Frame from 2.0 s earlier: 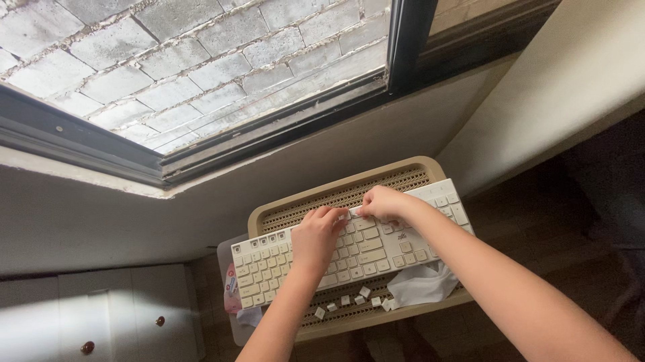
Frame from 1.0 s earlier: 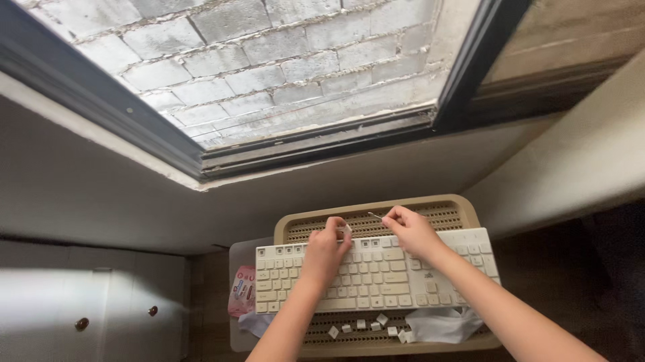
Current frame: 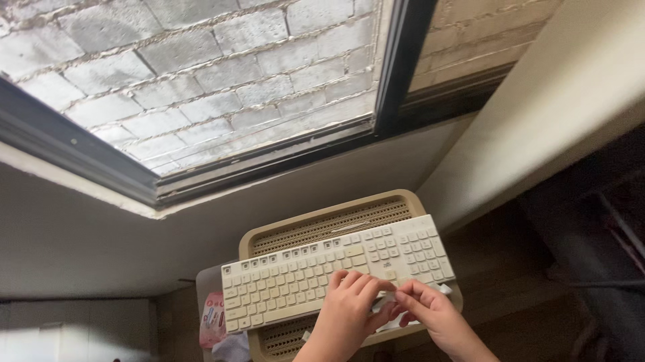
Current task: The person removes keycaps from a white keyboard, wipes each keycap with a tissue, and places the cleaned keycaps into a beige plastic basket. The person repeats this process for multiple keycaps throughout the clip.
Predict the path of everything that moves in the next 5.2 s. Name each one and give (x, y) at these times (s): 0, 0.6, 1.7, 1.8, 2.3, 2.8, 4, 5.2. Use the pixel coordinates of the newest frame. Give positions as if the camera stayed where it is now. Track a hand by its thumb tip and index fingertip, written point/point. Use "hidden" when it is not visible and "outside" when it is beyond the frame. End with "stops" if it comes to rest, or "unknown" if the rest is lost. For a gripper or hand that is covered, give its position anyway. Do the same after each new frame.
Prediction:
white keycap: (342, 270) (390, 292) (320, 283) (316, 282) (299, 277) (303, 270) (326, 258) (316, 267)
white tissue: (395, 312) (412, 302) (340, 291) (333, 303) (328, 302) (318, 309) (341, 294) (333, 288)
left hand: (396, 304)/(387, 288) (392, 301)/(391, 282) (324, 293)/(319, 274) (320, 295)/(314, 274) (301, 287)/(299, 266) (304, 281)/(310, 266) (320, 271)/(325, 254) (311, 276)/(319, 257)
right hand: (402, 292)/(393, 302) (433, 291)/(457, 285) (351, 268)/(338, 268) (338, 272)/(330, 268) (316, 283)/(313, 276) (308, 289)/(302, 275) (331, 270)/(326, 261) (329, 277)/(319, 267)

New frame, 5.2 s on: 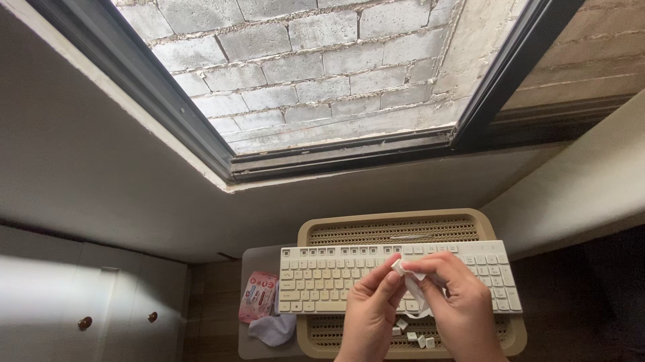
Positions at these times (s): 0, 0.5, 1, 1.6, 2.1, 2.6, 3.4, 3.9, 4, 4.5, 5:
white keycap: (397, 265) (401, 269) (393, 269) (400, 273) (403, 277) (406, 281) (404, 289) (400, 284) (389, 270) (379, 269) (383, 271)
white tissue: (414, 290) (419, 292) (426, 296) (421, 296) (421, 304) (420, 307) (427, 309) (419, 304) (415, 305) (395, 297) (397, 302)
left hand: (392, 273)/(399, 257) (401, 280)/(408, 259) (394, 276)/(394, 250) (395, 276)/(400, 272) (411, 291)/(398, 284) (412, 293)/(406, 266) (408, 295)/(406, 275) (402, 290)/(403, 270) (388, 279)/(394, 262) (372, 280)/(382, 264) (382, 278)/(385, 262)
right hand: (415, 277)/(407, 266) (423, 278)/(410, 269) (421, 280)/(411, 271) (416, 282)/(410, 273) (421, 285)/(413, 275) (421, 284)/(414, 272) (420, 290)/(412, 283) (413, 287)/(409, 279) (416, 282)/(412, 275) (403, 285)/(397, 275) (400, 281)/(396, 274)

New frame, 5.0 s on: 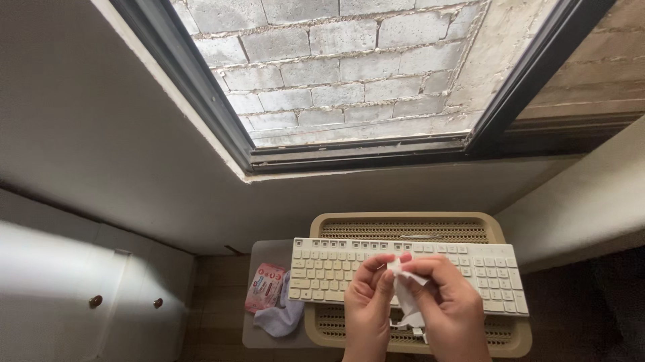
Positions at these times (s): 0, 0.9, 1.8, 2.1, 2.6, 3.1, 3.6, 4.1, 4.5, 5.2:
white tissue: (406, 296) (410, 277) (411, 285) (410, 287) (403, 283) (416, 299) (418, 295) (421, 299) stops
left hand: (392, 272)/(395, 258) (390, 277)/(395, 264) (391, 273)/(400, 269) (389, 271)/(399, 267) (386, 268)/(397, 260) (394, 268)/(397, 261) (395, 268)/(396, 259) (396, 274)/(398, 263) (403, 280)/(403, 261) (403, 278)/(405, 261)
right hand: (410, 276)/(406, 268) (411, 278)/(408, 269) (409, 280)/(406, 271) (408, 277)/(407, 269) (398, 280)/(393, 270) (410, 261)/(406, 260) (414, 262)/(409, 258) (415, 267)/(411, 263) (418, 272)/(413, 268) (422, 271)/(414, 267)

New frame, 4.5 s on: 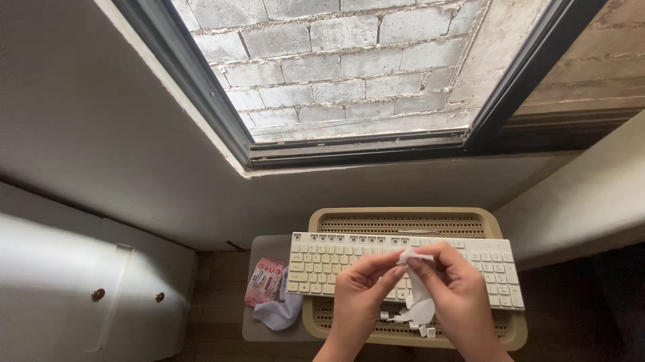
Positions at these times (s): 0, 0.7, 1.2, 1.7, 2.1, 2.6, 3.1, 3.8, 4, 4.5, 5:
white keycap: (401, 261) (400, 259) (393, 256) (392, 262) (393, 263) (390, 266) (393, 266) (393, 267) (395, 266) (388, 261) (405, 262)
white tissue: (419, 294) (419, 294) (409, 267) (401, 284) (405, 287) (401, 294) (406, 294) (409, 288) (412, 283) (408, 274) (488, 307)
left hand: (400, 271)/(401, 253) (401, 270)/(403, 253) (391, 266)/(396, 251) (390, 271)/(395, 259) (389, 271)/(390, 257) (389, 274)/(392, 261) (391, 274)/(397, 261) (394, 275)/(396, 260) (396, 274)/(397, 260) (390, 269)/(397, 256) (404, 270)/(413, 260)
right hand: (416, 264)/(411, 260) (420, 263)/(412, 259) (406, 269)/(406, 262) (402, 273)/(401, 266) (404, 272)/(404, 267) (406, 276)/(404, 270) (411, 275)/(410, 268) (410, 271)/(410, 266) (409, 272)/(407, 266) (396, 271)/(393, 262) (471, 264)/(466, 262)

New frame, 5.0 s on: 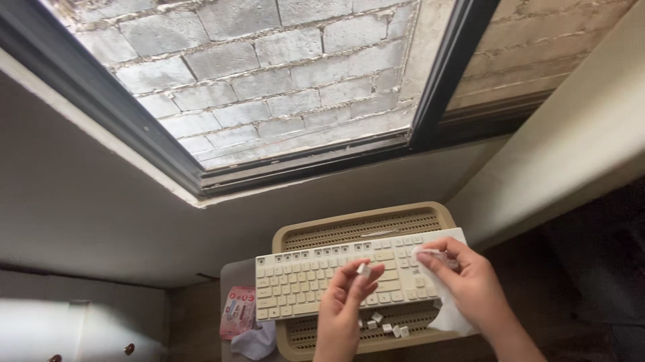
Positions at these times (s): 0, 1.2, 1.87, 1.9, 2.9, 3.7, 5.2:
white keycap: (363, 269) (328, 287) (322, 281) (322, 282) (312, 292) (317, 275) (319, 274)
white tissue: (445, 295) (427, 307) stops
thin metal tweezers: (381, 232) (369, 240) hidden hidden (331, 279) (322, 281) (327, 278)
left hand: (363, 277)/(370, 265) (320, 289)/(323, 283) (316, 286)/(325, 271) (316, 286)/(326, 270) (301, 295)/(317, 278) (308, 282)/(322, 275) (308, 281)/(321, 275)
right hand: (423, 259)/(419, 257) (379, 239)/(381, 235) (383, 237)/(386, 237) (383, 236)/(386, 236) (356, 286)/(356, 280) (350, 287)/(348, 281) (344, 287)/(348, 282)

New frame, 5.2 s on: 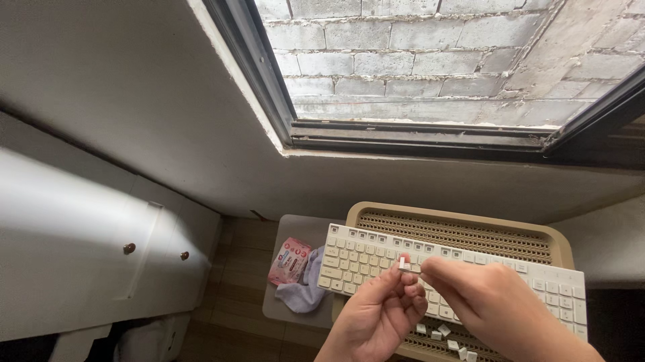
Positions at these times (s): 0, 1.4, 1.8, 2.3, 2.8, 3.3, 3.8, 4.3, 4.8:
white keycap: (404, 263) (407, 270) (403, 269) (404, 270) (400, 271) (431, 275) (470, 314) (455, 305) hidden
white tissue: (509, 342) (509, 342) (509, 342) (509, 342) (509, 342) (488, 326) (485, 328) (482, 308) (461, 313)
thin metal tweezers: (416, 273) (420, 275) (418, 273) (417, 273) (458, 259) (488, 249) stops
left hand: (390, 266)/(406, 266) (394, 272)/(410, 272) (391, 272)/(409, 270) (393, 272)/(410, 268) (389, 273)/(399, 263) (429, 282)/(435, 270) (473, 329)/(470, 283) (458, 322)/(462, 292) (465, 316)/(461, 299)
right hand: (430, 287)/(433, 284) (435, 286)/(437, 279) (434, 288)/(435, 279) (433, 285)/(432, 273) (477, 237)/(481, 242) (486, 308)/(492, 294) (495, 314)/(495, 301) (498, 294)/(494, 273) (470, 304)/(454, 292)

